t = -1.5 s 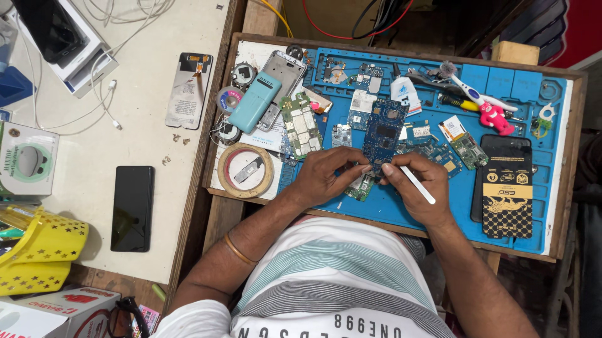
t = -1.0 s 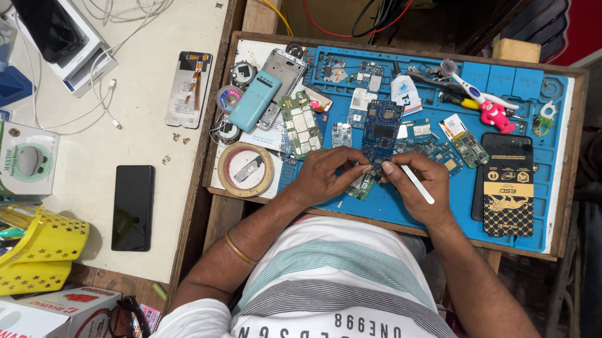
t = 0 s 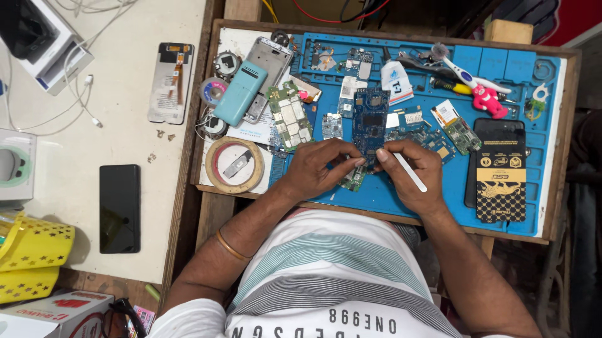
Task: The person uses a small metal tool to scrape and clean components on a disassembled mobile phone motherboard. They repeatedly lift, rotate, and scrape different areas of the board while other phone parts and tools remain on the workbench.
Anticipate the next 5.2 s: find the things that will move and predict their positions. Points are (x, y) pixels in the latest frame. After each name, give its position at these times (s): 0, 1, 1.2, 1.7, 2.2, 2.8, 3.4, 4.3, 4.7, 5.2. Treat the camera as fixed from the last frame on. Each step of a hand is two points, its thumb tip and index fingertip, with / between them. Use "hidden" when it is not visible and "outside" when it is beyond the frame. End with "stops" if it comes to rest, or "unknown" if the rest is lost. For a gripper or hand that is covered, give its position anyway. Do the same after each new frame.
blue phone motherboard: (370, 128) (350, 150) (351, 151) (352, 152) (358, 149) (357, 150) (352, 155) (383, 131) stops
metal tweezers: (404, 166) (393, 173) (394, 172) (395, 170) (400, 162) (397, 162) (394, 172) (411, 159) stops
left hand: (361, 164)/(358, 157) (323, 126)/(328, 119) (326, 128)/(329, 127) (325, 133)/(328, 131) (325, 133)/(336, 126) (330, 133)/(332, 128) (334, 134)/(336, 126) (362, 157)/(365, 132) (363, 165)/(366, 148) (363, 167)/(366, 160)
right hand: (382, 154)/(379, 153) (368, 165)/(368, 162) (370, 165)/(370, 162) (373, 163)/(372, 160) (382, 158)/(380, 158) (378, 161)/(378, 159) (367, 170)/(368, 167) (389, 149)/(387, 149) stops

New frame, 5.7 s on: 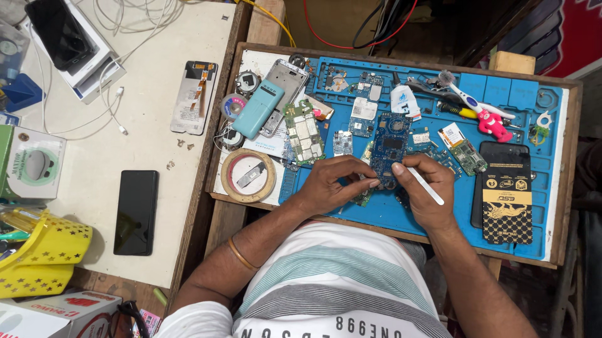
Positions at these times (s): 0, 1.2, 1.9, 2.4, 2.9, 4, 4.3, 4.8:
blue phone motherboard: (389, 150) (391, 150) (391, 152) (385, 164) (363, 154) (365, 165) (365, 164) (362, 154)
left hand: (373, 185)/(374, 178) (373, 184)/(368, 162) (372, 183)/(368, 180) (374, 187)/(372, 169) (359, 160)/(362, 147) (362, 169)/(357, 132) (361, 167)/(358, 133) (357, 159)/(354, 128)
right hand: (397, 168)/(396, 166) (399, 168)/(398, 168) (396, 170)/(393, 170) (392, 175)/(390, 175) (414, 165)/(402, 150) (404, 175)/(400, 161) (397, 175)/(393, 165) (403, 171)/(400, 158)

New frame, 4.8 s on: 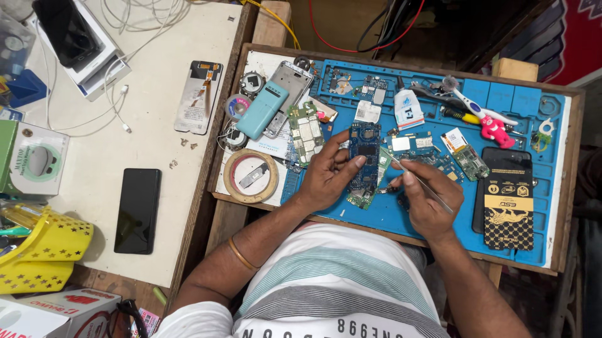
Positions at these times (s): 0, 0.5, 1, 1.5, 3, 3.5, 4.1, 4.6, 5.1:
blue phone motherboard: (364, 158) (361, 154) (365, 160) (369, 162) (356, 146) (358, 149) stops
metal tweezers: (417, 179) (412, 191) (403, 190) (407, 187) (409, 179) (418, 174) (425, 180) (421, 174) (418, 179)
left hand: (360, 162)/(357, 131) (357, 159)/(353, 129) (362, 165)/(354, 127) (364, 169)/(360, 129) (338, 141)/(357, 123) (356, 165)/(365, 129) (365, 170)/(356, 135) (365, 173)/(357, 140) (364, 169)/(353, 135)
right hand: (406, 175)/(403, 162) (395, 179)/(392, 172) (387, 183)/(385, 173) (391, 179)/(391, 170) (393, 186)/(399, 159) (407, 176)/(410, 153) (415, 179)/(403, 161) (413, 171)/(400, 166) (409, 174)/(405, 169)

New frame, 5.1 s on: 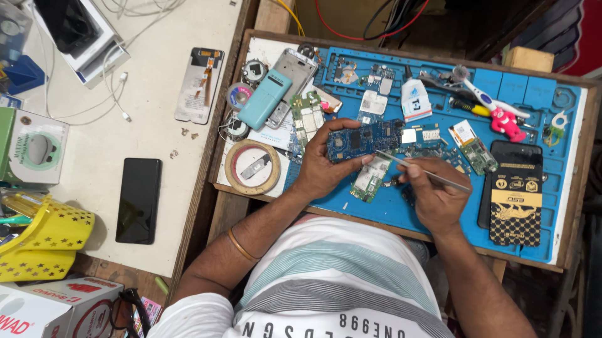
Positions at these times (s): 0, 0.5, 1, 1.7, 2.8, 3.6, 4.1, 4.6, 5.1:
blue phone motherboard: (365, 141) (365, 141) (361, 137) (358, 133) (370, 150) (380, 163) (387, 156) (384, 161) (396, 155)
metal tweezers: (423, 172) (417, 175) (415, 172) (418, 176) (429, 157) (410, 165) (421, 168) (419, 165) (438, 161)
left hand: (368, 160)/(357, 126) (368, 160)/(357, 126) (364, 157)/(352, 124) (365, 154)/(354, 120) (370, 172)/(370, 133) (368, 177)/(370, 132) outside/(353, 314) outside/(347, 322) (371, 170)/(365, 114)
right hand: (414, 166)/(410, 162) (410, 173)/(407, 161) (409, 171)/(407, 158) (408, 170)/(402, 162) (404, 172)/(421, 141) (379, 187)/(394, 155) (383, 183)/(405, 151) (381, 186)/(407, 153) (393, 182)/(423, 148)

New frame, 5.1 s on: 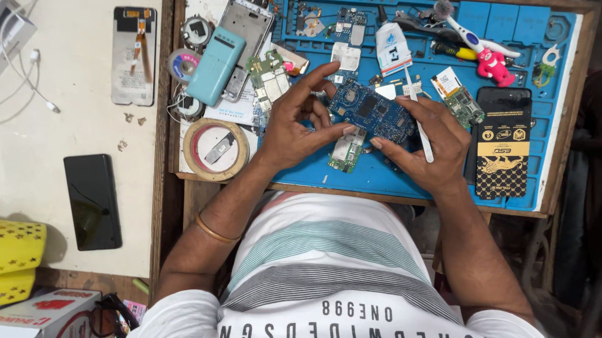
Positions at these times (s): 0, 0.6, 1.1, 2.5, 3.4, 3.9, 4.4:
blue phone motherboard: (373, 113) (354, 114) (348, 127) (349, 127) (350, 109) (353, 112) (355, 112)
metal tweezers: (419, 115) (388, 127) (417, 141) (414, 127) (385, 135) (395, 134) (396, 132)
left hand: (348, 132)/(334, 68) (331, 108)/(332, 74) (334, 111)/(339, 84) (330, 112)/(333, 85) (326, 100)/(326, 75) (321, 94)/(323, 87) (321, 93)/(325, 88)
right hand: (373, 142)/(401, 101) (358, 154)/(375, 118) (405, 139)/(391, 120) (410, 127)/(401, 112) (369, 136)/(369, 126) (376, 128)/(376, 127) (378, 126)/(378, 127)

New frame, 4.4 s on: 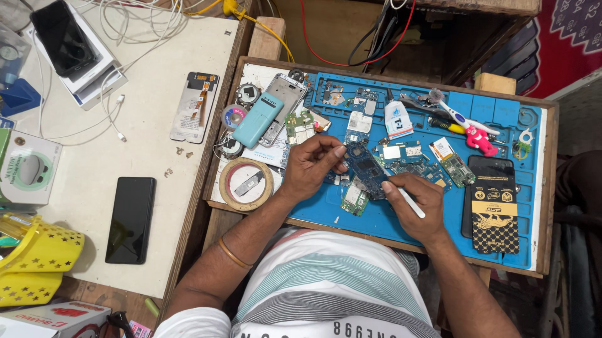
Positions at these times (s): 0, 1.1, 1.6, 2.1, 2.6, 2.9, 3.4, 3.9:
right hand: (386, 184)/(386, 185) (393, 184)/(393, 188) (393, 183)/(393, 185) (395, 182)/(395, 184) (381, 191)/(380, 194) (377, 195)/(378, 198) (378, 194)/(380, 196) (374, 197)/(377, 201)

